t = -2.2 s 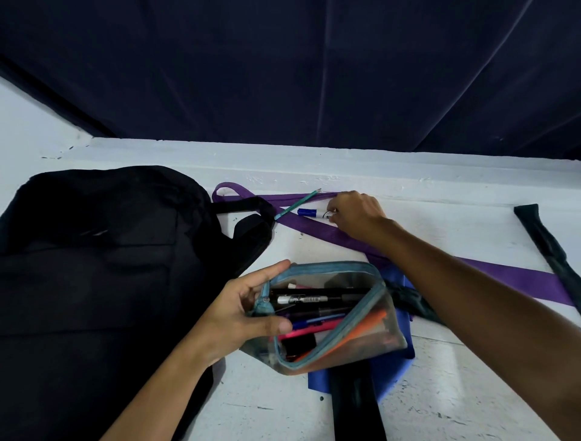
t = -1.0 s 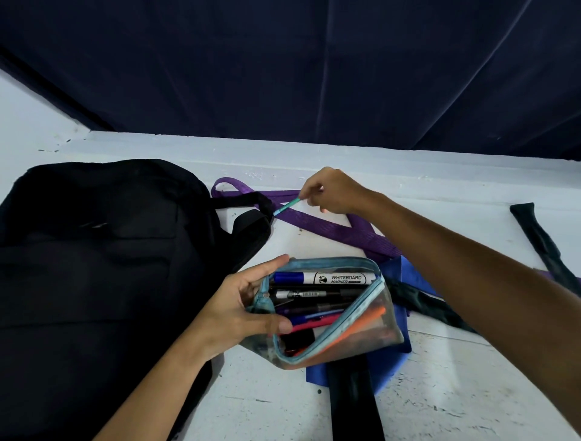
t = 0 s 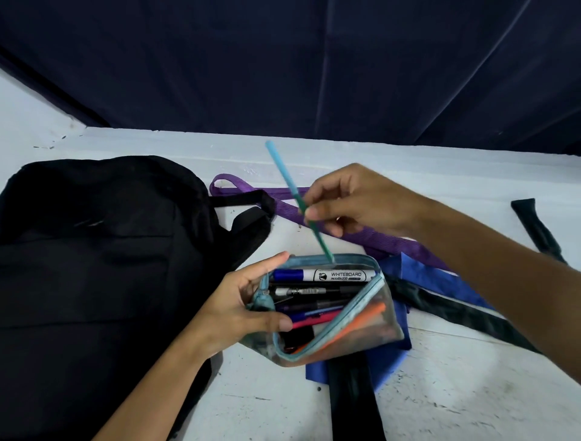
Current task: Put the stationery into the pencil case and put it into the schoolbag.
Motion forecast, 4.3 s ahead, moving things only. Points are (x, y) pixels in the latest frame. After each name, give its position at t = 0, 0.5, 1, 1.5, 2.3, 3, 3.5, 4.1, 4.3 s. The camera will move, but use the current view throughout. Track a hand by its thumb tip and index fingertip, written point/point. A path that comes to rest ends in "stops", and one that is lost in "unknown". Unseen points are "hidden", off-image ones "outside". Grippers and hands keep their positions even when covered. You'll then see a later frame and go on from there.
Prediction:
translucent pencil case with teal zipper: (323, 311) (325, 319) (327, 323) (437, 337) (570, 398) (577, 400) (544, 387) (520, 387) (523, 392)
whiteboard marker with blue cap: (323, 275) (314, 280) (324, 285) (441, 303) (571, 364) outside hidden hidden hidden
teal pencil: (300, 202) (308, 287) (313, 288) (406, 313) (525, 368) hidden hidden hidden hidden
left hand: (296, 325)/(287, 259) (297, 345)/(293, 262) (287, 346)/(294, 263) (376, 354)/(395, 257) (513, 381)/(507, 371) (509, 390)/(460, 337) (451, 341)/(459, 305) (442, 335)/(450, 327) (450, 343)/(458, 326)
right hand: (308, 217)/(307, 219) (336, 298)/(339, 299) (363, 282)/(380, 292) (514, 334)/(505, 310) outside outside (502, 329)/(475, 299) (462, 329)/(472, 340) (460, 337)/(462, 336)

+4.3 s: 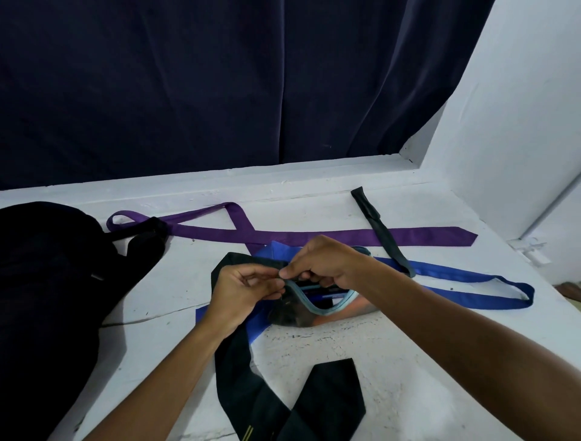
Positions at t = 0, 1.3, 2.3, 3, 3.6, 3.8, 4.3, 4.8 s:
translucent pencil case with teal zipper: (323, 300) (322, 292) (335, 283) (335, 278) (336, 278) (336, 277) (335, 275) (306, 273)
whiteboard marker with blue cap: hidden (328, 267) (328, 263) (337, 258) (338, 258) (339, 258) (342, 256) hidden
left hand: (279, 283)/(282, 270) (268, 276)/(271, 270) (269, 271)/(268, 265) (275, 259)/(271, 255) (275, 258)/(274, 252) (270, 258)/(273, 253) (271, 254)/(273, 251) (234, 253)/(243, 244)
right hand: (280, 275)/(289, 278) (296, 235)/(302, 261) (266, 230)/(288, 268) (290, 221)/(305, 262) (283, 227)/(305, 261) (282, 226)/(305, 260) (290, 223)/(314, 256) (318, 223)/(342, 257)

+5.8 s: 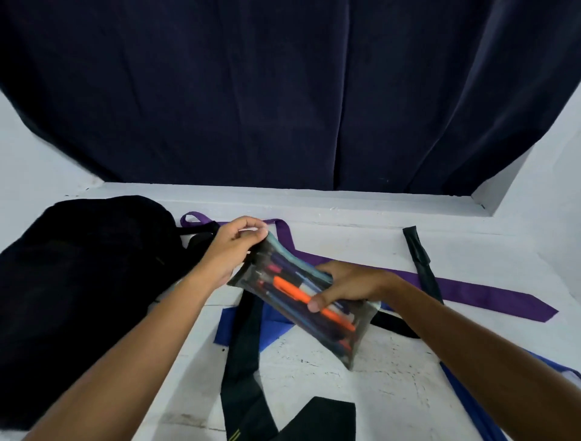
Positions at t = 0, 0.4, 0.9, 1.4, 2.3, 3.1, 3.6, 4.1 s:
translucent pencil case with teal zipper: (306, 298) (37, 314) outside (14, 437) outside stops
black backpack: (82, 286) (82, 286) (82, 286) (82, 286) (91, 304) (122, 308) (101, 307) (102, 287)
left hand: (267, 230)/(268, 227) (188, 249)/(199, 248) (73, 263)/(98, 259) (210, 341)/(208, 345) outside outside/(6, 342) (20, 322)/(74, 245) (70, 329)/(96, 245)
right hand: (307, 309)/(301, 294) (213, 269)/(214, 267) (67, 288)/(92, 282) (190, 353)/(209, 372) (69, 278)/(110, 273) (161, 249)/(195, 237) (37, 339)/(97, 272) (121, 311)/(141, 248)

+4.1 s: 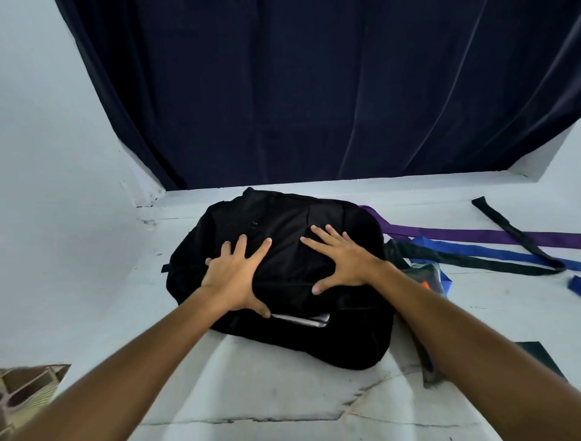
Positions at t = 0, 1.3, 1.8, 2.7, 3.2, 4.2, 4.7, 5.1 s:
translucent pencil case with teal zipper: (428, 314) (428, 314) (428, 314) (430, 323) (447, 322) (339, 280) (342, 346) (323, 309)
left hand: (269, 316)/(268, 236) (359, 300)/(353, 292) (312, 283)/(300, 282) (396, 295)/(387, 291) (436, 267)/(457, 302) (264, 298)/(257, 276) (266, 263)/(246, 261) (257, 207)/(239, 221)
right hand: (311, 291)/(302, 235) (363, 308)/(363, 276) (359, 302)/(358, 278) (427, 273)/(429, 276) (447, 286)/(446, 314) (360, 292)/(330, 262) (363, 350)/(327, 319) (339, 314)/(317, 290)

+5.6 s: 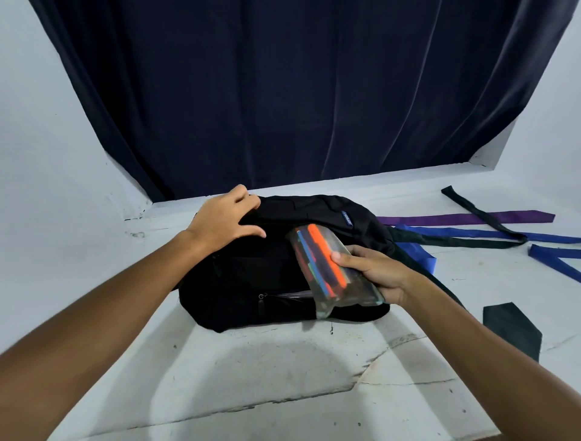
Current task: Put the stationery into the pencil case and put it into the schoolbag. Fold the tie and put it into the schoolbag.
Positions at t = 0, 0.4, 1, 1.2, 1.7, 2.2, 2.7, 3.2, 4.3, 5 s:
translucent pencil case with teal zipper: (331, 268) (311, 259) (261, 225) (252, 222) (244, 224) (233, 225) (225, 233) hidden hidden hidden
black backpack: (283, 262) (283, 262) (287, 252) (286, 249) (287, 250) (289, 252) (281, 260) (261, 250) stops
dark green necktie: (399, 238) (399, 238) (399, 238) (399, 238) (399, 238) (399, 238) (399, 238) (399, 238) (536, 214) (510, 202)
left hand: (265, 234)/(253, 210) (270, 210)/(260, 216) (251, 188)/(236, 196) (245, 180)/(231, 190) (239, 171)/(226, 184) (239, 173)/(228, 184) (250, 186)/(239, 198) (379, 232)/(369, 220) (548, 172)/(538, 202) (520, 139)/(531, 152)
right hand: (332, 258)/(327, 259) (312, 257)/(308, 244) (263, 218)/(266, 218) (251, 212)/(262, 212) (248, 217)/(251, 204) (245, 200)/(233, 198) (253, 238)/(246, 226) (436, 232)/(426, 225) (574, 190)/(578, 189) (552, 181)/(513, 200)

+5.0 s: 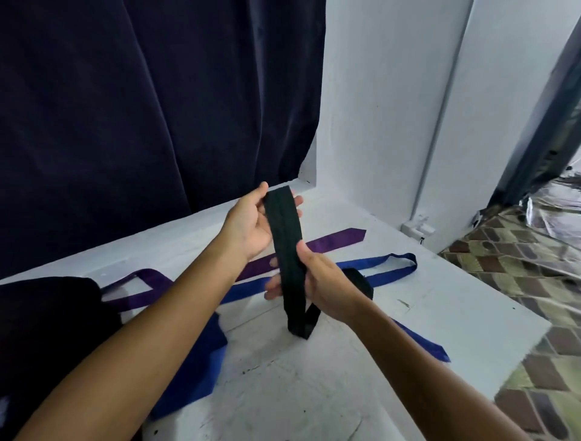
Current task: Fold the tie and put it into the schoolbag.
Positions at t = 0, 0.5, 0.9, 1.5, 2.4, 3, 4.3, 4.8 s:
dark green necktie: (289, 255) (303, 280) (312, 272) (325, 268) (315, 271) (279, 283) (254, 278) (264, 267)
left hand: (268, 183)/(291, 194) (231, 212)/(219, 235) (296, 204)/(304, 253) (342, 293)/(342, 239) (334, 266)/(333, 223) (297, 248)/(299, 256) (255, 227)/(263, 238) (262, 214)/(286, 240)
right hand: (294, 245)/(269, 268) (337, 265)/(332, 280) (333, 266)/(331, 276) (349, 228)/(339, 240) (335, 207)/(318, 218) (354, 201)/(338, 213) (322, 249)/(313, 245) (328, 240)/(328, 217)

